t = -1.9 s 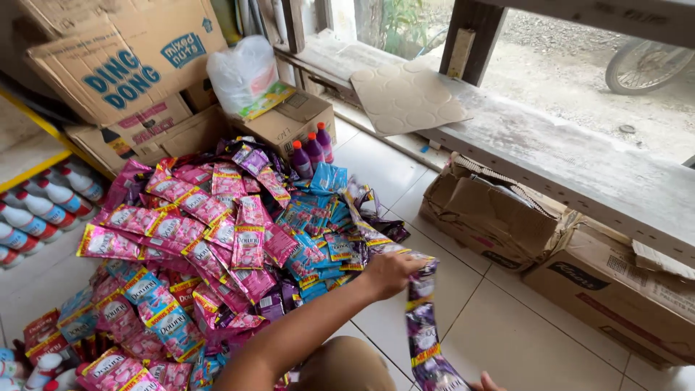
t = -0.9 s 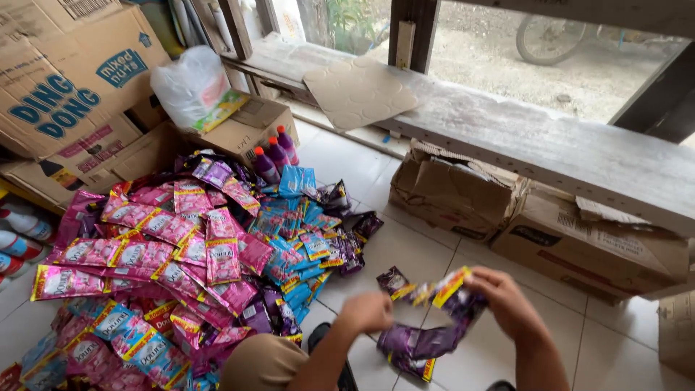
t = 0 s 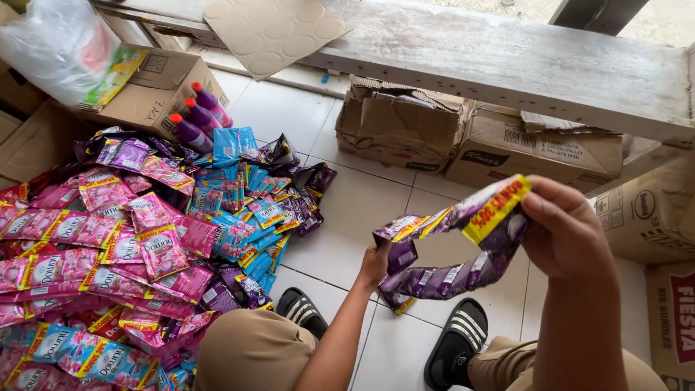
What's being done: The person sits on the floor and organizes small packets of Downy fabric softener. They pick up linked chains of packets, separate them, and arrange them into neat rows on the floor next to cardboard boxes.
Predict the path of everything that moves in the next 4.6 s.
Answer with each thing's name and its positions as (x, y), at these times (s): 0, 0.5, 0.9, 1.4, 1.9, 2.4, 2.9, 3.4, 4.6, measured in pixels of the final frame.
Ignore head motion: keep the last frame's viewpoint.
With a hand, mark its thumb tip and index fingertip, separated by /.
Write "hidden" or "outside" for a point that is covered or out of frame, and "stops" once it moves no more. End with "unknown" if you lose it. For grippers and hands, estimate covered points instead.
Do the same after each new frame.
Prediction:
purple Downy sachet strip: (478, 223) (417, 262) (384, 231) (343, 236) (347, 245) (388, 230) (384, 230) (350, 213) (364, 230)
left hand: (388, 237)/(398, 241) (364, 220)/(375, 214) (337, 163)/(345, 161) (269, 154)/(279, 152) (294, 174)/(307, 172) (360, 201)/(380, 197) (399, 228)/(383, 196) (336, 187)/(330, 175) (353, 186)/(346, 175)
right hand: (536, 200)/(509, 191) (470, 267)/(457, 266) (422, 286)/(412, 275) (402, 311)/(393, 306) (426, 266)/(417, 252) (403, 209)/(401, 192) (394, 197)/(402, 185) (378, 281)/(374, 258) (407, 249)/(414, 238)

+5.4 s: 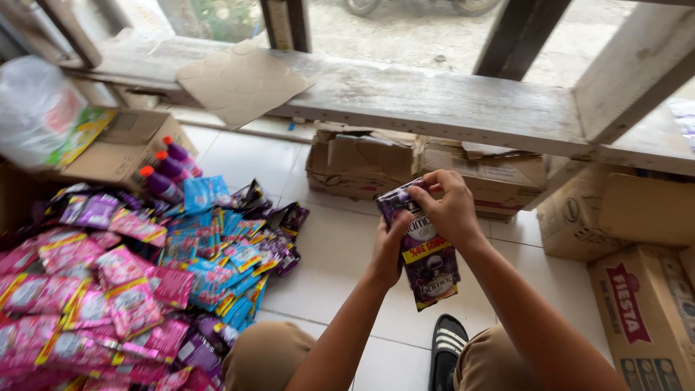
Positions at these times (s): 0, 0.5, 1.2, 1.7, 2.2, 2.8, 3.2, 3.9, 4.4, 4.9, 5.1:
purple Downy sachet strip: (424, 248) (452, 259) (502, 311) (563, 336) (560, 308) (552, 283) (552, 282) (554, 291) (563, 310) (572, 304) (572, 306)
left hand: (394, 215)/(413, 208) (441, 231)/(449, 234) (504, 283)/(496, 283) (564, 309)/(556, 306) (572, 292)/(556, 276) (527, 284)/(510, 279) (528, 277)/(513, 272) (531, 293)/(522, 282) (554, 334)/(551, 322) (569, 303)/(556, 295) (570, 306)/(554, 296)
right hand: (412, 192)/(423, 187) (484, 264)/(459, 244) (510, 334)/(499, 329) (566, 358)/(572, 356) (549, 317)/(555, 317) (541, 283)/(541, 284) (567, 294)/(568, 297) (554, 300)/(556, 298) (579, 318)/(588, 312) (575, 346)/(575, 349) (579, 343)/(577, 342)

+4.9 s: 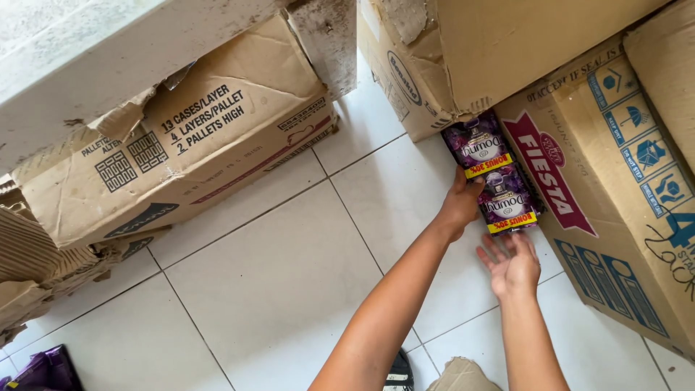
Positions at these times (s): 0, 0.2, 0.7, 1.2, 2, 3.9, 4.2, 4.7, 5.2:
purple Downy sachet strip: (489, 169) (493, 167) (499, 167) (493, 166) (497, 175) hidden hidden hidden (483, 199)
left hand: (482, 178)/(462, 163) (486, 184)/(460, 167) (486, 184)/(464, 166) (488, 198)/(464, 177) (417, 233)/(404, 214) outside outside outside outside
right hand: (518, 235)/(520, 228) (522, 218)/(520, 210) (529, 208)/(522, 208) (532, 205)/(527, 204) (539, 207)/(533, 212) unknown

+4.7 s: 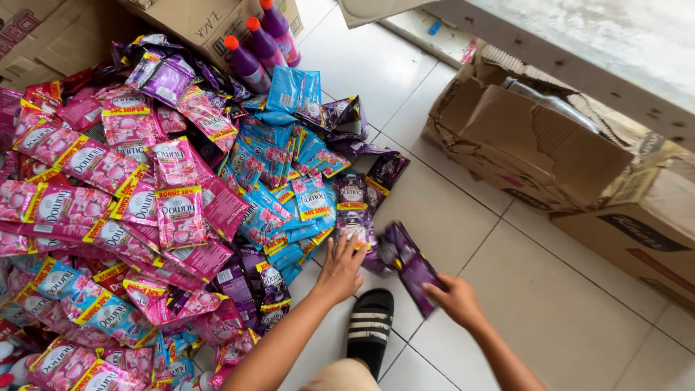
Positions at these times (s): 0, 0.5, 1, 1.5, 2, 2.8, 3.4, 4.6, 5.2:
purple Downy sachet strip: (382, 248) (508, 339) outside outside outside outside outside outside outside
left hand: (362, 274)/(364, 241) (475, 322)/(497, 283) outside/(531, 384) outside outside outside (541, 333)/(549, 336) (371, 256)/(427, 244) (543, 365)/(579, 368)
right hand: (425, 286)/(430, 289) outside outside outside outside unknown

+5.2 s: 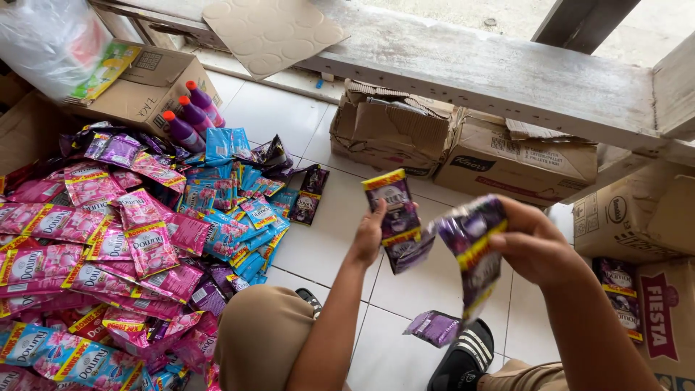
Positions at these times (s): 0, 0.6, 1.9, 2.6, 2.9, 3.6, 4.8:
purple Downy sachet strip: (440, 234) (427, 213) (357, 225) (379, 245) (432, 236) (449, 252) (546, 300)
left hand: (381, 200)/(400, 201) (409, 215)/(421, 217) (344, 180)/(346, 174) (352, 192)/(351, 182) (414, 219)/(424, 214) (434, 216)/(447, 218) (562, 277)/(552, 270)
right hand: (497, 241)/(475, 220) (452, 177)/(441, 163) (391, 312)/(385, 298) (452, 272)/(442, 263) (452, 217)/(448, 209) (480, 273)/(471, 232) (561, 325)/(565, 332)

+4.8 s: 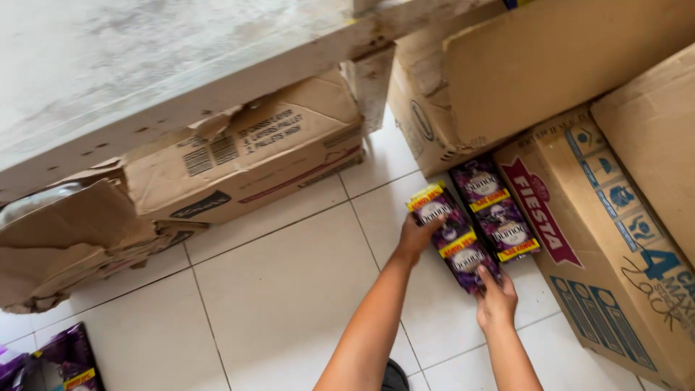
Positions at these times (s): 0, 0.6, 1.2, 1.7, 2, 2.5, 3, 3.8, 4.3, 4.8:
purple Downy sachet strip: (494, 206) (494, 206) (489, 186) (498, 191) (498, 191) (498, 191) (498, 191) hidden hidden hidden
purple Downy sachet strip: (454, 239) (448, 217) (450, 211) (458, 210) (460, 204) (463, 207) (467, 214) hidden hidden hidden
purple Downy sachet strip: (54, 358) (54, 358) (54, 358) (54, 358) (54, 358) (54, 358) (54, 358) (70, 342) (98, 361) (153, 370)
left hand: (444, 218)/(434, 208) (444, 222)/(411, 199) (463, 227)/(417, 202) (453, 206)/(417, 187) (449, 194)/(430, 176) (464, 216)/(435, 197) (388, 259)/(376, 240) outside (205, 381)/(193, 368) unknown
right hand: (480, 270)/(493, 265) (471, 262)/(469, 253) (486, 224)/(497, 202) (485, 255)/(518, 243) (479, 252)/(483, 243) (480, 252)/(478, 244) (461, 281)/(474, 274) (253, 360)/(253, 348) (152, 366)/(170, 330) (261, 382)/(258, 375)

